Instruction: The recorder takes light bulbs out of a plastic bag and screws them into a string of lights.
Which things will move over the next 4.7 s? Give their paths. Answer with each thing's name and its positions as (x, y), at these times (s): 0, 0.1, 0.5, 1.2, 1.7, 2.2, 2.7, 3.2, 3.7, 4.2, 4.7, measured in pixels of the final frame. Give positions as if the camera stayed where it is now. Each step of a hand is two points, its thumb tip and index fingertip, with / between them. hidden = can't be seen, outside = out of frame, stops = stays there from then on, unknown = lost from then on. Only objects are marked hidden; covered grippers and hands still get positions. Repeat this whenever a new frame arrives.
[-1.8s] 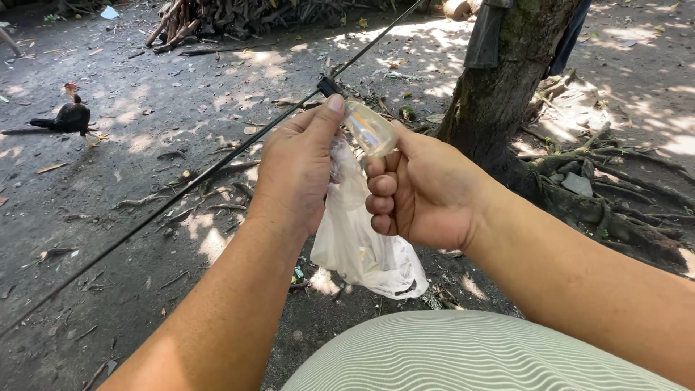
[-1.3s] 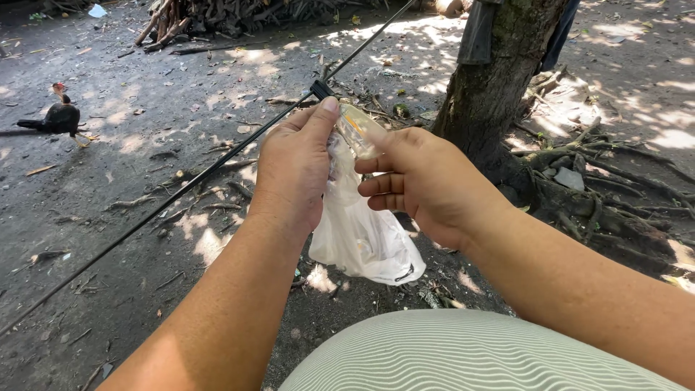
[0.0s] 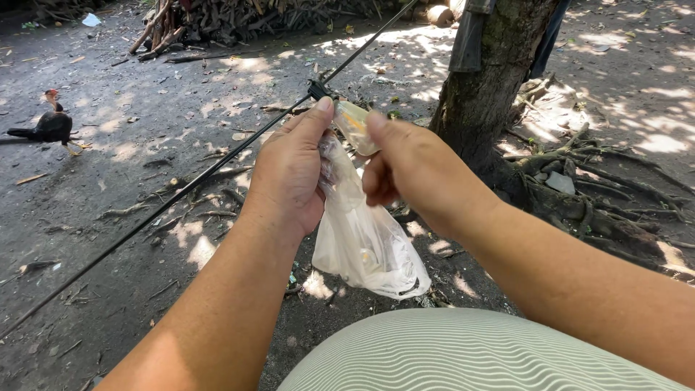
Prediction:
translucent white plastic bag: (364, 234) (367, 231) (359, 235) (344, 213) (350, 213) (337, 205) (343, 214) (351, 212) (371, 236) (398, 247) (443, 280)
clear filament light bulb: (356, 127) (358, 127) (357, 123) (349, 116) (349, 118) (333, 109) (333, 112) (326, 110) (287, 107) stops
black string-light cable with sockets: (316, 90) (316, 89) (316, 86) (308, 80) (311, 78) (300, 75) (299, 81) (292, 70) stops
left hand: (323, 102)/(338, 115) (323, 100)/(340, 113) (323, 98)/(338, 113) (318, 65)/(332, 95) (325, 73)/(337, 96) (312, 69)/(327, 94) (308, 75)/(327, 88) (296, 78)/(326, 112) (351, 246)/(325, 207) (348, 225)/(356, 239) (438, 236)/(456, 248)
right hand: (377, 115)/(364, 159) (389, 111)/(368, 168) (349, 144)/(383, 121) (344, 142)/(372, 123) (332, 138)/(374, 138) (350, 93)/(346, 138) (328, 125)/(359, 138) (350, 157)/(376, 119) (426, 204)/(408, 204) (448, 194)/(438, 198) (489, 266)/(494, 274)

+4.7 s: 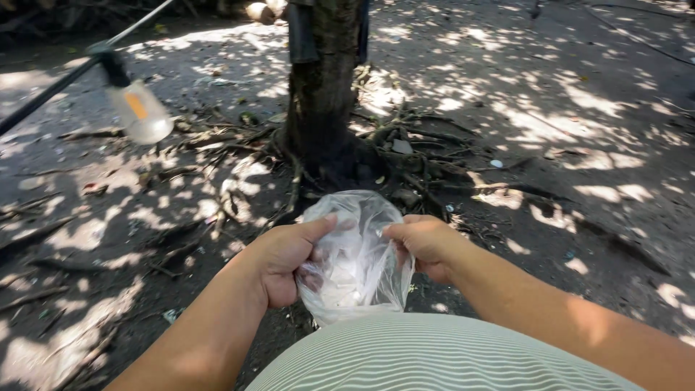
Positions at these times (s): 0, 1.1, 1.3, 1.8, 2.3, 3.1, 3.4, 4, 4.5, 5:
translucent white plastic bag: (354, 258) (412, 157) (404, 147) (373, 87) (306, 22) (336, 5) (327, 13) (330, 14) (336, 20) (333, 23)
clear filament light bulb: hidden hidden hidden (380, 96) outside outside outside outside outside outside
black string-light cable with sockets: (103, 53) (103, 53) (103, 53) (103, 53) (103, 53) outside outside outside outside outside
left hand: (339, 218)/(358, 223) (398, 112)/(409, 125) (379, 93)/(385, 110) (330, 7)/(329, 15) outside outside outside outside outside outside
right hand: (384, 230)/(390, 236) (409, 195)/(397, 179) (409, 175)/(400, 167) (376, 98)/(374, 103) outside outside outside outside outside outside

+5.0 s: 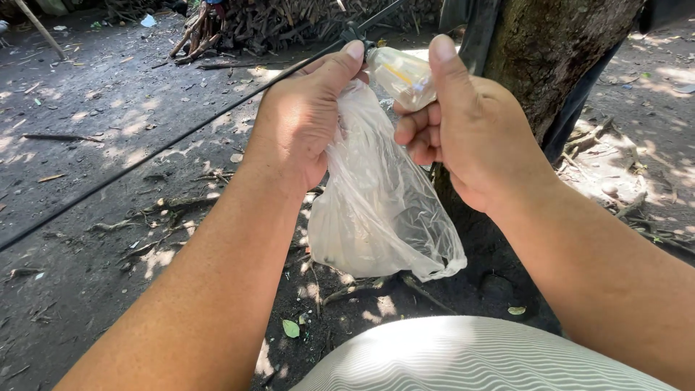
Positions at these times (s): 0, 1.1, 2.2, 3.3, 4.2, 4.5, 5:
translucent white plastic bag: (375, 201) (377, 214) (388, 204) (367, 201) (364, 195) (380, 195) (365, 187)
clear filament light bulb: (402, 77) (393, 86) (386, 82) (390, 101) (386, 95) (392, 89) (392, 81)
black string-light cable with sockets: (353, 35) (347, 35) (345, 37) (356, 59) (352, 47) (361, 43) (356, 23)
left hand: (355, 44)/(368, 66) (361, 50)/(366, 71) (358, 51)/(363, 70) (361, 85)/(374, 118) (353, 58)/(380, 98) (361, 47)/(373, 64) (360, 36)/(375, 54)
right hand: (433, 51)/(403, 102) (430, 66)/(387, 143) (401, 79)/(395, 113) (381, 134)/(417, 111) (364, 118)/(402, 107) (381, 106)/(388, 127) (375, 100)/(397, 90)

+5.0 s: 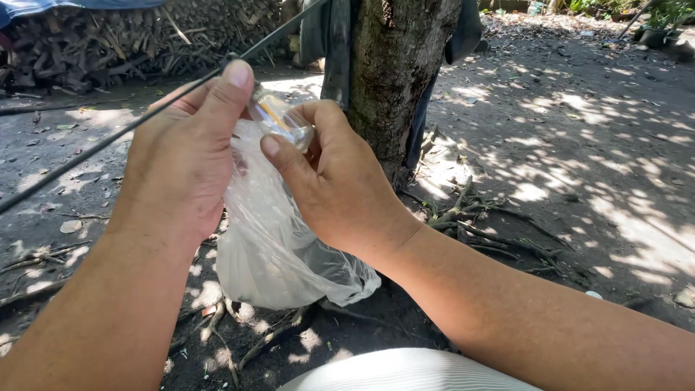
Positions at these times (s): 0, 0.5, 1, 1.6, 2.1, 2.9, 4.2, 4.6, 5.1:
translucent white plastic bag: (277, 237) (301, 242) (303, 239) (299, 244) (296, 246) (308, 306) outside outside hidden
clear filament light bulb: (280, 119) (293, 119) (289, 126) (292, 121) (274, 122) (247, 118) hidden hidden hidden
black string-light cable with sockets: (233, 62) (253, 71) (256, 71) (249, 72) (232, 70) hidden hidden hidden hidden
left hand: (237, 76)/(257, 93) (252, 71)/(270, 91) (251, 70)/(268, 95) (258, 70)/(267, 102) (242, 80)/(257, 122) (272, 174)/(291, 215) outside outside unknown
right hand: (270, 142)/(287, 128) (277, 133)/(305, 158) (300, 108)/(285, 163) (282, 139)/(303, 155) (283, 152)/(303, 150) (308, 210)/(325, 184) (278, 354)/(274, 365) outside unknown

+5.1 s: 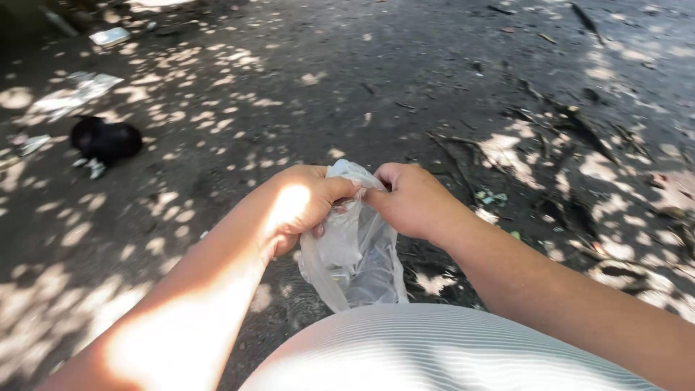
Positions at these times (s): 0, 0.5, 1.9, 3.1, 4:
translucent white plastic bag: (353, 244) (263, 213) (227, 36) outside outside
left hand: (360, 186)/(354, 203) (242, 163)/(249, 177) (194, 13)/(203, 19) outside outside
right hand: (359, 193)/(371, 196) (254, 172)/(259, 163) (243, 64)/(249, 62) outside outside

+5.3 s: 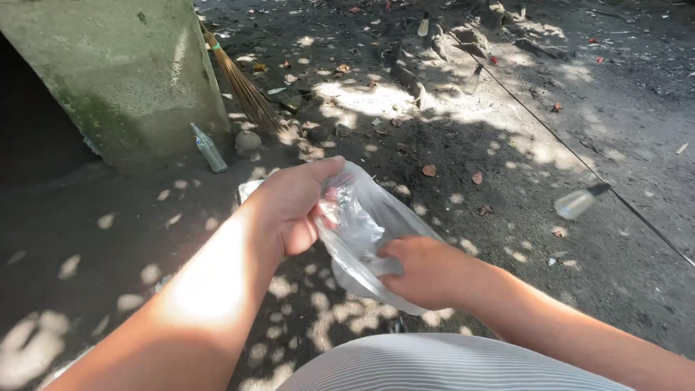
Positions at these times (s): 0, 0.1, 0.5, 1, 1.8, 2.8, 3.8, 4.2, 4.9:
translucent white plastic bag: (369, 234) (352, 222) (352, 138) (409, 89) (440, 75) (440, 71) (430, 71) (428, 68) (423, 79)
clear filament light bulb: (471, 83) (471, 83) (471, 83) (473, 90) (492, 51) (473, 52) (463, 45) (464, 53) (457, 52)
black string-light cable with sockets: (543, 125) (543, 125) (543, 125) (487, 79) (503, 34) (494, 46) (487, 40) (483, 39) (478, 46)
left hand: (337, 158)/(347, 177) (339, 146)/(344, 162) (350, 80)/(351, 92) (410, 45)/(410, 51) (488, 31)/(481, 56) (494, 41)/(485, 57) (487, 39)/(475, 48) (481, 39)/(474, 47) (480, 42)/(474, 52)
right hand: (386, 283)/(383, 255) (373, 250)/(369, 233) (415, 93)/(414, 95) (464, 86)/(469, 93) (500, 46)/(486, 57) (481, 48)/(468, 51) (466, 33)/(460, 46) (460, 44)/(462, 56) (456, 44)/(453, 55)

